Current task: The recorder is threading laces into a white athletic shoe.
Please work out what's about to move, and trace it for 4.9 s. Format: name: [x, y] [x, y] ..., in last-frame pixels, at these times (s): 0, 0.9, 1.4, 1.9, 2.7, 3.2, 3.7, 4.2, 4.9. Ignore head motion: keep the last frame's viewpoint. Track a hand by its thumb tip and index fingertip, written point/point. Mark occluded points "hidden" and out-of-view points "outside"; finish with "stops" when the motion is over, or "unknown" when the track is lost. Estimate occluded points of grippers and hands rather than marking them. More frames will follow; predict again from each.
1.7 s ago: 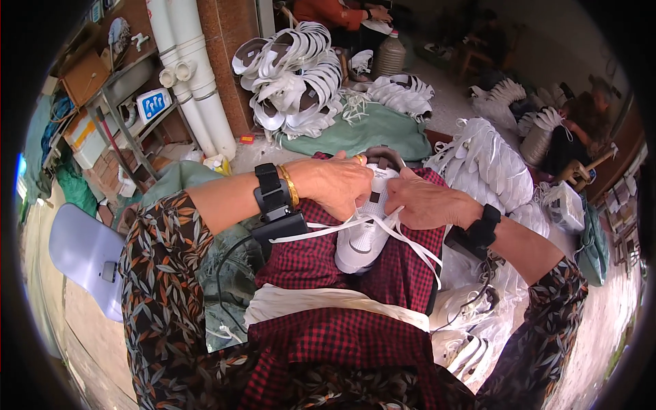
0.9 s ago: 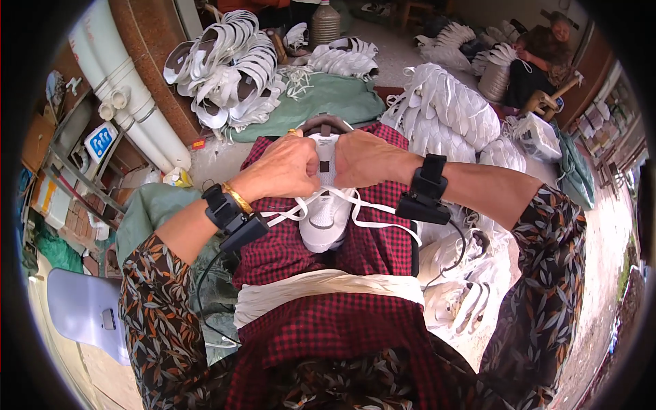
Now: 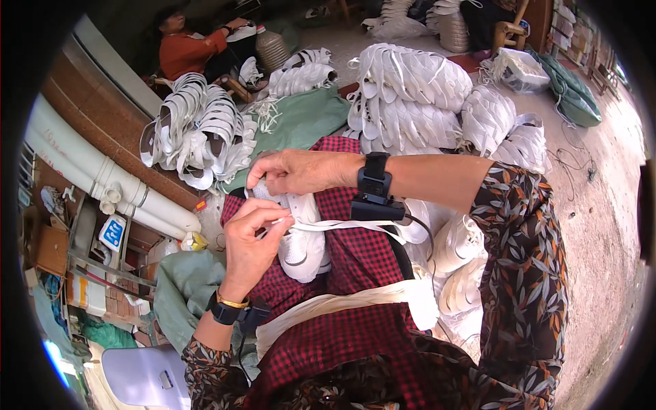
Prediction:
flat white shoelace: [297, 224] [313, 208] [292, 221] [294, 217] [294, 217] [298, 214] [302, 210] [295, 210] [294, 211]
left hand: [289, 221]/[287, 214] [197, 213]/[188, 208] [274, 252]/[268, 248] [266, 246]/[261, 246] [278, 227]/[250, 239] [283, 220]/[266, 226] [276, 222]/[268, 220] [229, 221]/[221, 220] [266, 230]/[256, 218]
right hand: [274, 193]/[256, 195] [401, 115]/[397, 103] [334, 228]/[328, 217] [336, 190]/[323, 186] [329, 202]/[300, 193] [324, 168]/[328, 165] [350, 164]/[326, 157] [328, 183]/[299, 186] [330, 187]/[320, 183]

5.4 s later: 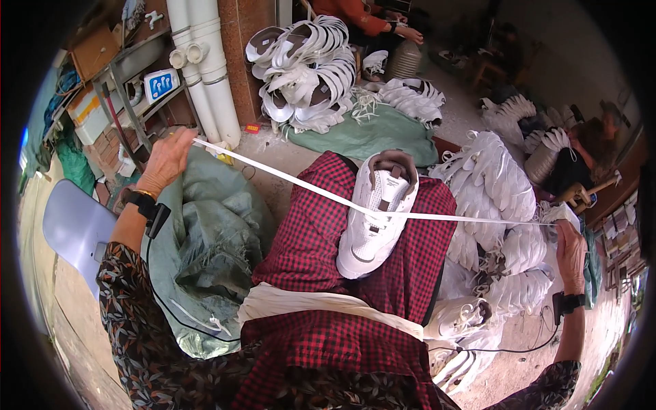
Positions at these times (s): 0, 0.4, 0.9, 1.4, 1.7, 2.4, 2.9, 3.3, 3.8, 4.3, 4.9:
flat white shoelace: [377, 214] [386, 218] [375, 218] [370, 222] [372, 218] [371, 217] [378, 213] [388, 219] [382, 219] [385, 222] [389, 221]
left hand: [189, 145]/[194, 136] [101, 137]/[104, 125] [340, 181]/[354, 176] [351, 202]/[359, 194] [353, 204]/[356, 197] [354, 200]/[368, 184] [353, 188]/[363, 184] [401, 194]/[397, 197] [369, 199]/[366, 196] [369, 208]/[369, 205] [373, 210]/[382, 183]
right hand: [560, 229]/[559, 227] [590, 250]/[591, 241] [403, 221]/[406, 218] [396, 215]/[401, 205] [399, 220]/[403, 212] [393, 197]/[387, 188] [426, 196]/[431, 194] [428, 198]/[432, 191] [384, 188]/[387, 178] [380, 181]/[380, 178] [387, 184]/[383, 178]

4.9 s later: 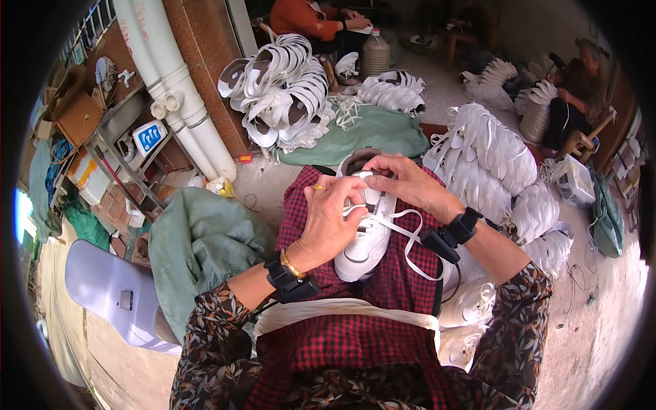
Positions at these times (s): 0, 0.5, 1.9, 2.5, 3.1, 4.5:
flat white shoelace: [377, 219] [365, 215] [384, 219] [366, 213] [365, 214] [358, 212]
left hand: [360, 212]/[360, 185] [362, 206]/[379, 158] [369, 213]/[371, 210] [310, 184]/[311, 184] [360, 188]/[367, 161] [360, 208]/[370, 178]
right hand: [367, 184]/[364, 178] [384, 208]/[381, 192] [393, 216]/[396, 211] [391, 211]/[384, 190] [384, 199]/[382, 202] [374, 209]/[382, 203]

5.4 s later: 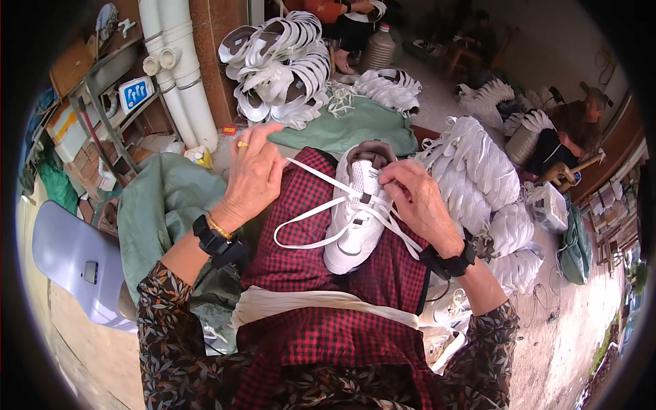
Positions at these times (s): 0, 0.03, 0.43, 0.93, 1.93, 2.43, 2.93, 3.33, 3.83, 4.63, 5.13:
left hand: [278, 160]/[273, 158] [263, 153]/[258, 151] [216, 134]/[213, 123] [335, 191]/[328, 182] [354, 183]/[359, 159] [360, 185]/[360, 163] [325, 209]/[336, 199] [337, 222]/[320, 210] [342, 210]/[349, 187] [358, 219]/[349, 215] [278, 174]/[275, 167]
right hand: [390, 189]/[387, 181] [391, 189]/[388, 181] [405, 200]/[401, 185] [383, 219]/[384, 213] [389, 210]/[391, 197] [460, 195]/[460, 192] [440, 199]/[436, 193] [387, 207]/[395, 208] [446, 192]/[447, 193] [394, 208]/[396, 204] [466, 213]/[465, 210]

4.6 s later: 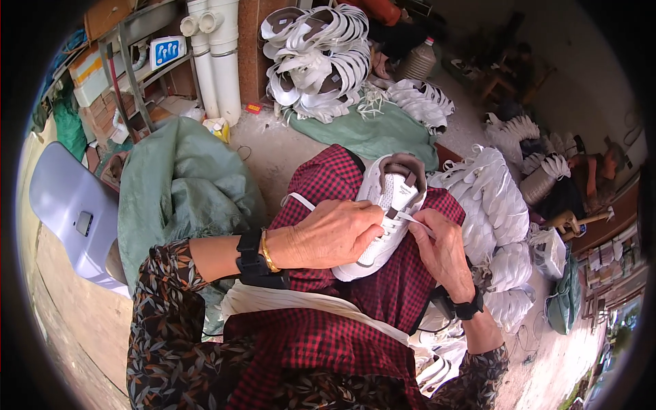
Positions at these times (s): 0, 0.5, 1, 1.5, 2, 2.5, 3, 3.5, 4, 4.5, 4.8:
flat white shoelace: [395, 217] [387, 214] [397, 216] [386, 215] [381, 216] [381, 215] [386, 217] [381, 215] [384, 208] [398, 213] [393, 217]
left hand: [377, 230]/[369, 224] [304, 165]/[303, 157] [172, 81]/[174, 72] [328, 135]/[339, 128] [362, 194]/[368, 190] [356, 195]/[361, 190] [368, 199]/[372, 192] [360, 194]/[378, 185] [366, 169]/[367, 173] [355, 186]/[361, 179] [356, 203]/[356, 206]
right hand: [413, 226]/[416, 222] [479, 246]/[479, 242] [570, 267]/[569, 265] [443, 219]/[443, 219] [414, 219]/[417, 219] [411, 216]/[412, 206] [412, 216]/[414, 200] [402, 199]/[400, 187] [421, 199]/[420, 196] [488, 230]/[491, 219] [424, 216]/[421, 199]

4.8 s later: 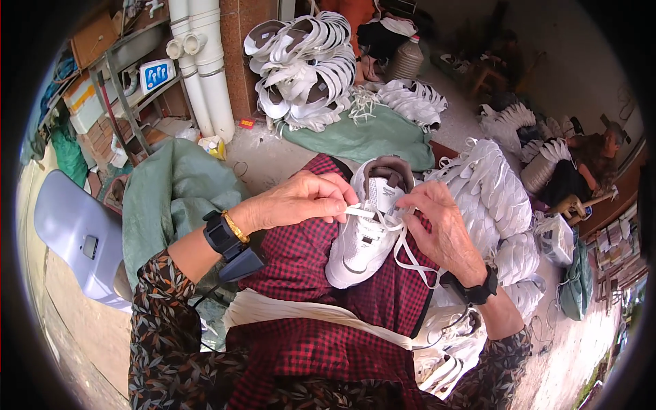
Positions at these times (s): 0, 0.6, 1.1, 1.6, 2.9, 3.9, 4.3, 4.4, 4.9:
flat white shoelace: [380, 220] [381, 212] [392, 229] [389, 231] [359, 201] [379, 207] stops
left hand: [341, 211]/[343, 213] [344, 213]/[347, 193] [379, 212]/[379, 211] [379, 212]/[380, 211] [236, 134]/[237, 119] [340, 191]/[356, 175] [352, 190]/[347, 185] [354, 191]/[346, 186] [361, 194]/[348, 198]
right hand: [414, 216]/[408, 199] [420, 204]/[422, 197] [395, 227]/[393, 205] [393, 223]/[395, 201] [410, 220]/[410, 201] [425, 235]/[426, 214] [414, 226]/[414, 214] [420, 213]/[422, 204] [415, 207]/[417, 202]

